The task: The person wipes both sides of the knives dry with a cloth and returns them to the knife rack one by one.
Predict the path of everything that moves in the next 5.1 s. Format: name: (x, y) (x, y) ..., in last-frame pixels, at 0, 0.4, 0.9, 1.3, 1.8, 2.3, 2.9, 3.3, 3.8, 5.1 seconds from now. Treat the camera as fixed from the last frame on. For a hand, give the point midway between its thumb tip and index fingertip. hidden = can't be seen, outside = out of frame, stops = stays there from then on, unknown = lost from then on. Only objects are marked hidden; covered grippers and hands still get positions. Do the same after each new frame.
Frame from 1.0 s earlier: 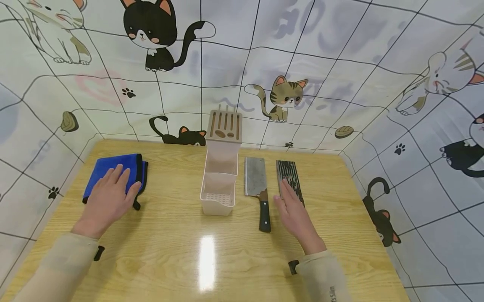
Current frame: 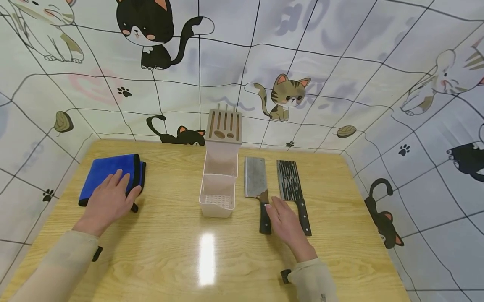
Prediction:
left hand: (136, 181) (135, 179) (134, 177) (134, 180) (134, 184) (134, 190) (134, 190) (134, 190) (133, 192) (130, 188)
right hand: (274, 201) (274, 202) (273, 203) (269, 212) (268, 217) (269, 218) (264, 216) (264, 212) (266, 208) (267, 208)

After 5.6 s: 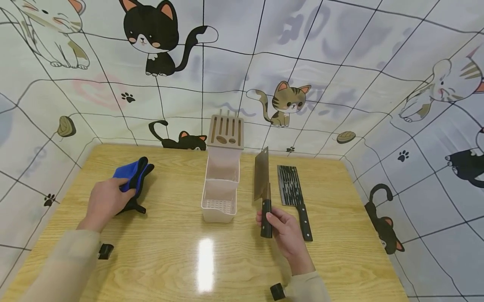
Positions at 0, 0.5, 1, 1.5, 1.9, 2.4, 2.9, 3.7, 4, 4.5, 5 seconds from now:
blue cloth with black trim: (132, 180) (145, 179) (155, 178) (162, 173) (167, 169) (172, 165) (177, 163) (199, 164) (212, 165) stops
plain steel cleaver with black handle: (262, 185) (262, 181) (263, 179) (266, 175) (263, 174) (258, 173) (246, 174) (231, 176) stops
left hand: (134, 186) (143, 184) (151, 184) (159, 179) (165, 176) (172, 175) (176, 173) (193, 169) (203, 173) (216, 182) (221, 184)
right hand: (267, 211) (267, 207) (267, 205) (271, 205) (268, 206) (264, 207) (255, 211) (241, 213) (238, 211) stops

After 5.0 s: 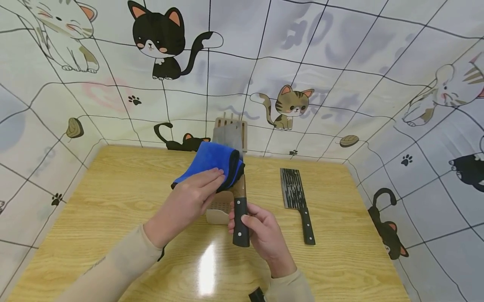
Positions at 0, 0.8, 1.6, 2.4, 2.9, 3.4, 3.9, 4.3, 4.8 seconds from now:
blue cloth with black trim: (214, 168) (210, 169) (211, 171) (208, 164) (209, 153) (220, 163) (219, 163) (217, 157) (215, 160)
plain steel cleaver with black handle: (231, 178) (229, 180) (226, 180) (225, 183) (224, 181) (225, 182) (223, 184) stops
left hand: (225, 186) (223, 185) (226, 182) (223, 174) (214, 160) (225, 175) (223, 175) (219, 168) (220, 177)
right hand: (238, 211) (235, 212) (232, 214) (233, 218) (233, 214) (232, 215) (232, 217) stops

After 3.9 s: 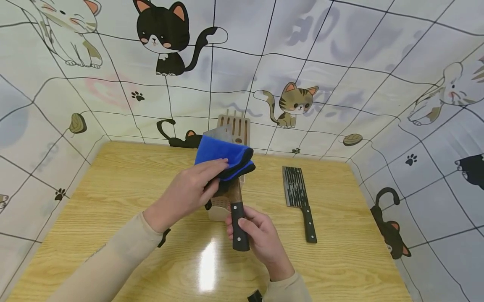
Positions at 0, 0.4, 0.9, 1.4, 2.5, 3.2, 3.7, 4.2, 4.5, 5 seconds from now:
blue cloth with black trim: (222, 160) (220, 154) (218, 157) (215, 152) (225, 146) (221, 139) (221, 143) (217, 134) (215, 129) (219, 140)
left hand: (226, 173) (223, 166) (224, 175) (221, 165) (233, 162) (228, 152) (229, 156) (224, 146) (222, 141) (228, 152)

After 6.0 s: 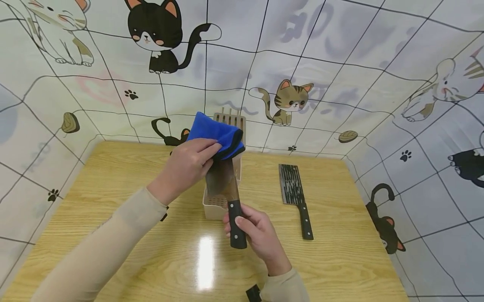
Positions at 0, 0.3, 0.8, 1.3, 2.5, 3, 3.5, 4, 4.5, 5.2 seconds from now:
blue cloth with black trim: (214, 138) (210, 132) (206, 137) (216, 153) (225, 163) (226, 167) (231, 173) (231, 167) (233, 175) (229, 185)
plain steel cleaver with black handle: (222, 179) (219, 178) (218, 179) (226, 176) (229, 173) (230, 171) (231, 165) (231, 164) (233, 161) (233, 159)
left hand: (221, 151) (214, 146) (210, 147) (221, 166) (230, 172) (233, 178) (238, 186) (238, 180) (238, 187) (234, 202)
right hand: (233, 214) (233, 216) (231, 215) (233, 210) (234, 207) (234, 204) (236, 201) (236, 200) (238, 194) (238, 193)

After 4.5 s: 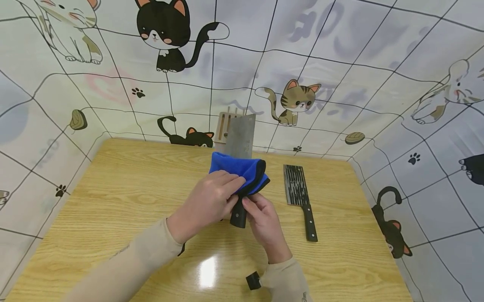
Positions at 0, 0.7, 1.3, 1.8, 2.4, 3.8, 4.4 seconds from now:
blue cloth with black trim: (238, 174) (235, 185) (235, 190) (234, 173) (232, 174) (235, 192) (232, 175)
left hand: (243, 187) (240, 202) (239, 206) (240, 185) (237, 185) (239, 209) (237, 188)

